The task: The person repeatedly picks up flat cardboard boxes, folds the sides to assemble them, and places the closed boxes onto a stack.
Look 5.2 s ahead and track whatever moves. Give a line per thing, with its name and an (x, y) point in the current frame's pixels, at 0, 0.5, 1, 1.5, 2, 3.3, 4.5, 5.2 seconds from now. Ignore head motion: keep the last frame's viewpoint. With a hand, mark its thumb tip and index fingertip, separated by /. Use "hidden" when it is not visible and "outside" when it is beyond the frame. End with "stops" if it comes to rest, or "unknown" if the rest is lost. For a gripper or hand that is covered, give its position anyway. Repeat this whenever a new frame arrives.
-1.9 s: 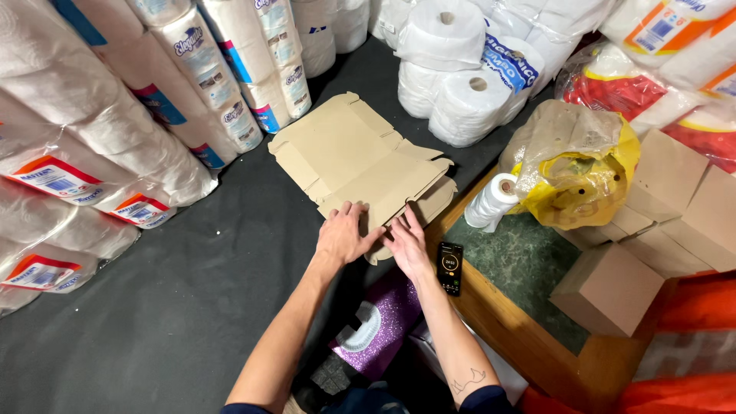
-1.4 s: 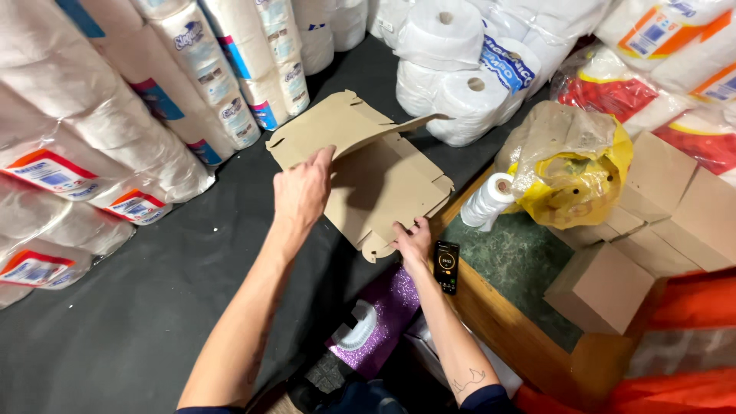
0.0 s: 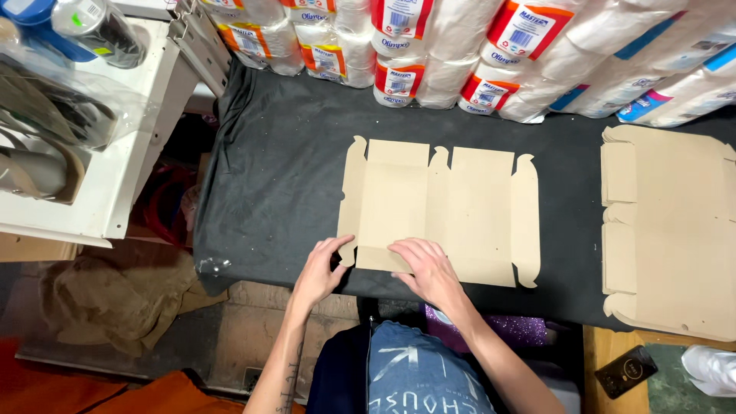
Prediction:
brown cardboard folding box: (438, 213) (436, 208) (437, 215) (441, 215) (443, 214) (438, 213) (399, 207) (397, 207)
left hand: (349, 270)/(351, 235) (358, 243)/(359, 242) (356, 244)/(355, 241) (361, 245)/(370, 247) (361, 259)/(362, 233) (409, 290)/(422, 270) (428, 246)/(423, 250) (440, 263)/(447, 264)
right hand: (396, 276)/(392, 250) (384, 241)/(382, 243) (390, 251)/(385, 248) (391, 252)/(385, 236) (390, 254)/(381, 248) (494, 310)/(461, 284) (482, 287)/(484, 286) (469, 271)/(473, 271)

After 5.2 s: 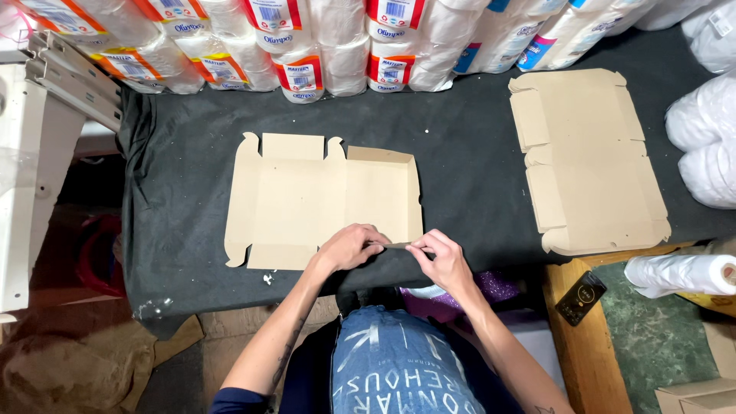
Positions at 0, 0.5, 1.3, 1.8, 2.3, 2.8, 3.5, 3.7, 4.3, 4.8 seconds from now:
left hand: (382, 247)/(389, 247) (387, 240)/(380, 244) (324, 262)/(322, 256) (334, 280)/(322, 251) (318, 254)/(314, 257) (315, 254)/(312, 259) (314, 259)/(315, 250) (315, 261)/(310, 248) (305, 286)/(294, 254) (274, 270)/(274, 269)
right hand: (411, 248)/(414, 247) (402, 246)/(401, 247) (367, 250)/(364, 247) (341, 247)/(344, 249) (357, 249)/(357, 249) (353, 249)/(351, 247) (338, 250)/(326, 237) (333, 246)/(318, 231) (310, 267)/(295, 248) (306, 258)/(301, 250)

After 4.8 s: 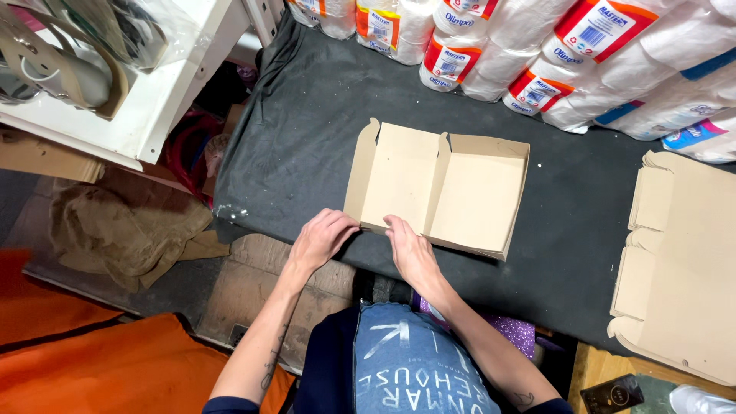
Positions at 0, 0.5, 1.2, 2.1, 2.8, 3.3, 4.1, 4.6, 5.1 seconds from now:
brown cardboard folding box: (437, 190) (437, 189) (442, 184) (399, 180) (415, 177) (416, 176) (412, 176) (397, 181) (396, 178)
left hand: (356, 229)/(356, 228) (361, 225)/(360, 225) (381, 245)/(373, 221) (427, 266)/(426, 253) (433, 253)/(431, 245) (439, 238)/(433, 235) (424, 238)/(432, 236) (385, 241)/(409, 221) (400, 233)/(409, 228)
right hand: (389, 232)/(385, 222) (388, 235)/(382, 222) (389, 238)/(381, 231) (440, 271)/(425, 239) (476, 260)/(476, 260) (465, 248)/(464, 246) (445, 244)/(446, 228) (434, 224)/(441, 239) (433, 228)/(432, 236)

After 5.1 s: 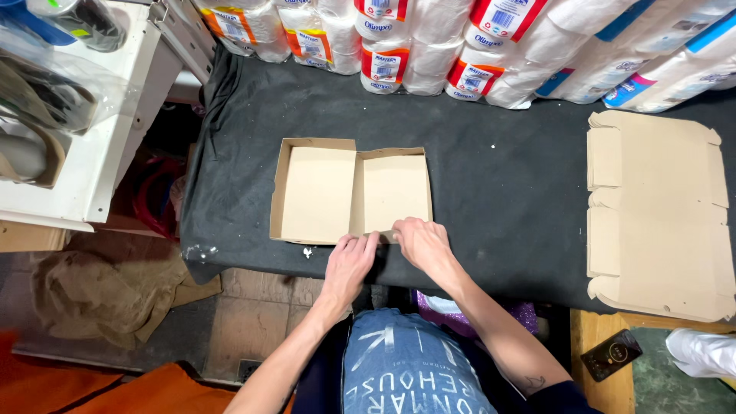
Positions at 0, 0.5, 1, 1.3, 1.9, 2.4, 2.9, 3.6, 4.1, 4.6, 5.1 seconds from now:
brown cardboard folding box: (353, 192) (363, 188) (362, 190) (362, 191) (365, 188) (366, 189) (367, 189) (369, 194) (385, 178) stops
left hand: (366, 245)/(375, 238) (354, 245)/(370, 229) (356, 244)/(371, 231) (364, 242)/(387, 223) (373, 243)/(403, 223) (372, 241)/(374, 236) (369, 246)/(377, 237) (303, 203)/(276, 196) (368, 218)/(337, 173) (402, 243)/(368, 183) (387, 238)/(379, 201)
right hand: (398, 233)/(400, 240) (402, 238)/(390, 239) (391, 244)/(386, 244) (397, 241)/(392, 233) (407, 244)/(406, 250) (395, 238)/(389, 236) (398, 240)/(387, 240) (423, 221)/(444, 199) (390, 227)/(416, 197) (406, 209)/(426, 177) (390, 213)/(400, 176)

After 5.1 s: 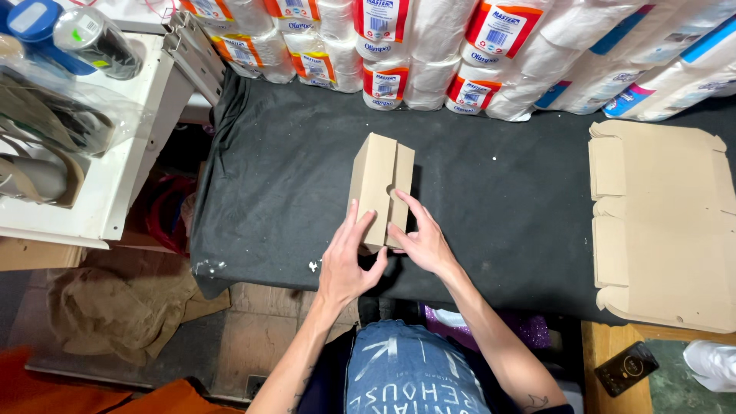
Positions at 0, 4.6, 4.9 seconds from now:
brown cardboard folding box: (665, 221) outside outside
left hand: (384, 250)/(375, 214) (427, 310)/(426, 300) (445, 292)/(451, 291)
right hand: (386, 225)/(396, 190) outside outside

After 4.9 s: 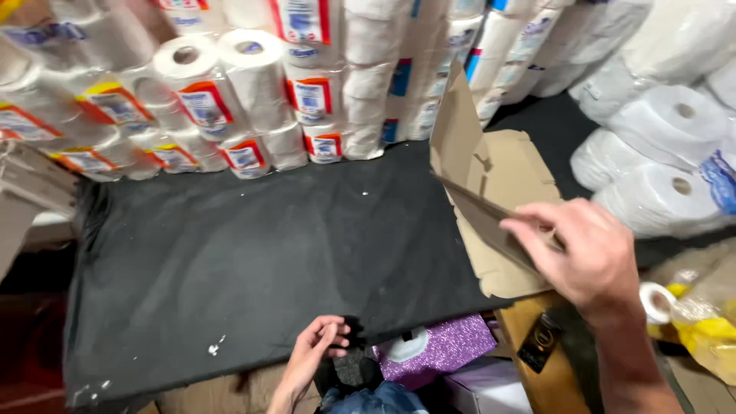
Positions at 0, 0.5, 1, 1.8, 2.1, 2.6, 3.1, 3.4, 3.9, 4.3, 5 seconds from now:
brown cardboard folding box: (474, 178) (258, 301) (286, 268) (288, 265) (294, 264) (298, 262) (302, 259) (302, 259) (299, 257) stops
left hand: (333, 328)/(343, 326) (214, 327)/(245, 308) (257, 355)/(258, 337) (242, 334)/(239, 316) (225, 368)/(214, 332) (233, 329)/(236, 327) (247, 321)/(243, 323) (252, 323)/(244, 308) (255, 324)/(251, 310) (281, 301)/(281, 307) (277, 298)/(282, 303)
right hand: (511, 212)/(527, 208) (279, 400)/(283, 401) (358, 308)/(350, 318) (264, 315)/(259, 307) (267, 308)/(264, 304) (254, 314)/(257, 315) (264, 320)/(258, 311) (263, 321)/(256, 309) (299, 318)/(289, 292) (325, 302)/(321, 297) (295, 303)/(282, 286)

